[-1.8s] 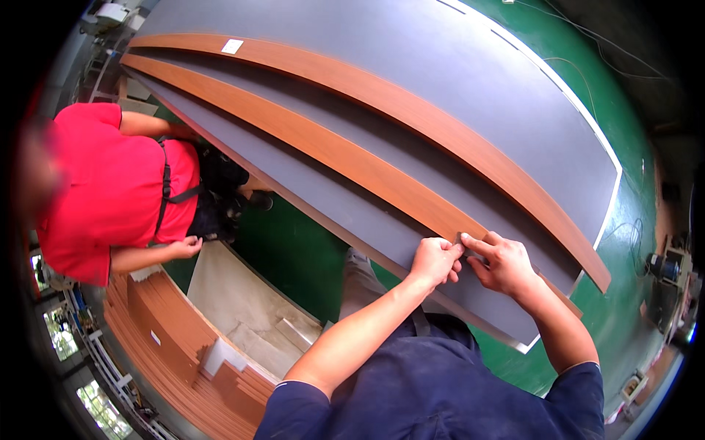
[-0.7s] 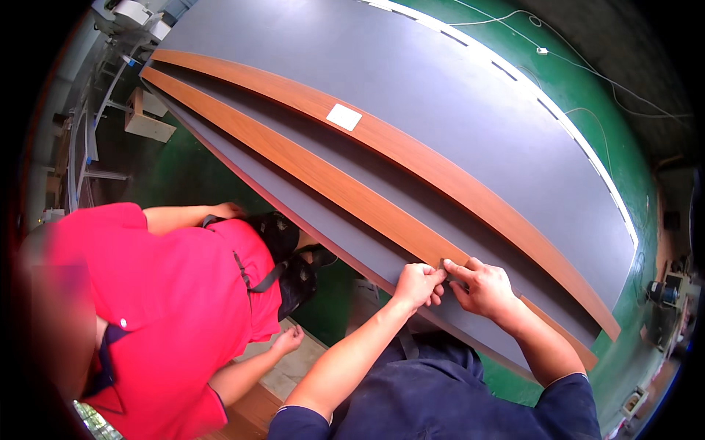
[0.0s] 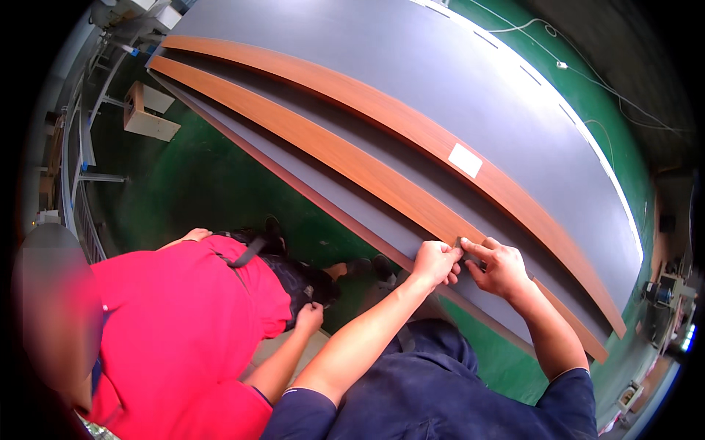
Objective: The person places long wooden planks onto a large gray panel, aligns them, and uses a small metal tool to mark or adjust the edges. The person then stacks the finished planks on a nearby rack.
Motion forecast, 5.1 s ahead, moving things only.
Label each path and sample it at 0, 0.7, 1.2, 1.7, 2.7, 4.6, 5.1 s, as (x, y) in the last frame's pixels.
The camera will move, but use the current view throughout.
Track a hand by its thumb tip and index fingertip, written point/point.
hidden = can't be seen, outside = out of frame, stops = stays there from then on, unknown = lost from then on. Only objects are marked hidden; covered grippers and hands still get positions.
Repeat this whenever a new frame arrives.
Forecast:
long wooden plank: (369, 173) (369, 173) (369, 173) (369, 173) (369, 173) (190, 108) (187, 108)
flat metal scraper tool: (462, 249) (331, 178) (251, 125) (200, 97) (158, 75) (199, 154) (204, 149)
left hand: (462, 243)/(458, 258) (346, 183)/(342, 199) (269, 131)/(266, 146) unknown
right hand: (471, 263)/(464, 242) (346, 194)/(337, 173) (263, 138)/(260, 122) (211, 105)/(212, 95) (160, 79)/(163, 72) (223, 140)/(231, 147) (229, 139)/(235, 146)

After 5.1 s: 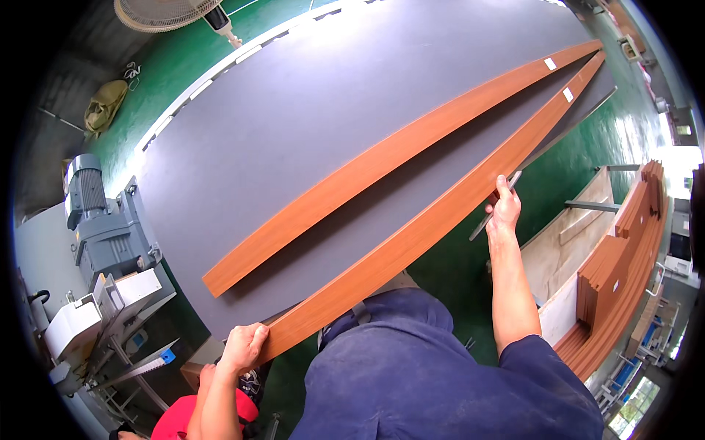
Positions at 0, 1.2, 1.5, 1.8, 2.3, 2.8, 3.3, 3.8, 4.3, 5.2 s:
long wooden plank: (441, 218) (449, 110) (448, 103) (451, 77) (496, 112) (529, 219) (544, 233) (596, 278) (606, 320) (601, 313)
long wooden plank: (402, 147) (402, 147) (471, 104) (484, 86) (509, 127) (538, 237) (553, 248) (599, 288) (608, 325) (598, 306)
flat metal scraper tool: (496, 206) (506, 145) (477, 155) (478, 140) stops
left hand: (264, 325)/(262, 332) (287, 258)/(257, 207) (276, 243)/(260, 205) (277, 245)/(257, 200) (390, 254)/(387, 208) (506, 309)/(490, 299) (560, 273)/(556, 272) (585, 327)/(581, 326) (596, 352)/(590, 351) (589, 317)/(592, 309)
right hand: (501, 173)/(498, 176) (498, 118)/(494, 128) (481, 134)/(483, 141) (439, 147)/(453, 145) (422, 204)/(411, 198) (460, 361)/(460, 344) (445, 410)/(442, 408) (469, 427)/(458, 421) (492, 430)/(478, 430) (542, 398)/(545, 404)

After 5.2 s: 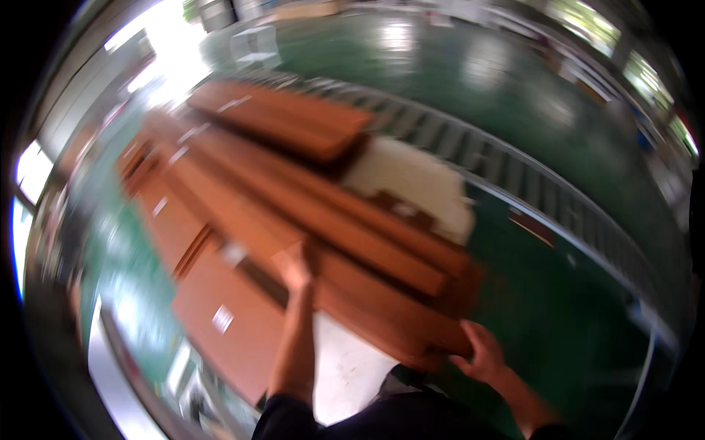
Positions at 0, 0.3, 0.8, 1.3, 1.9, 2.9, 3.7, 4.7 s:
long wooden plank: (275, 244) (397, 315) hidden hidden hidden (152, 237) hidden hidden
left hand: (297, 250)/(285, 245) (287, 238)/(269, 233) (335, 213)/(288, 202) outside outside outside/(165, 437) (108, 351)/(108, 362) (99, 362)/(104, 371)
right hand: (451, 356)/(465, 320) (455, 327)/(472, 322) (496, 364)/(489, 357) outside outside (211, 383)/(214, 379) (118, 256)/(122, 256) (89, 290)/(90, 289)

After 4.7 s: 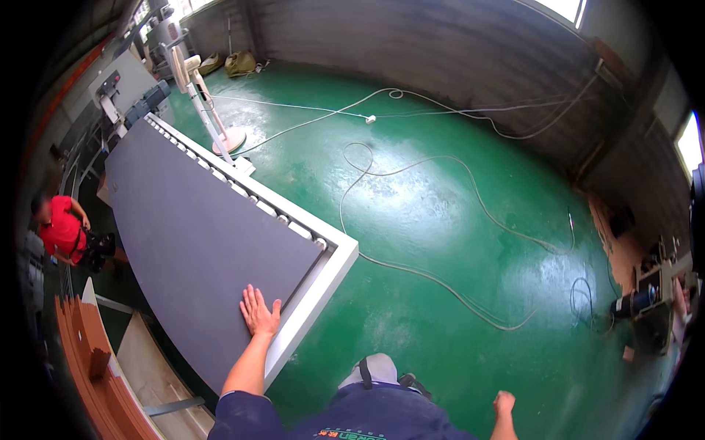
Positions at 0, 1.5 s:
left hand: (282, 298)/(259, 286) (310, 121)/(310, 127)
right hand: (498, 395)/(496, 397) (349, 80)/(350, 83)

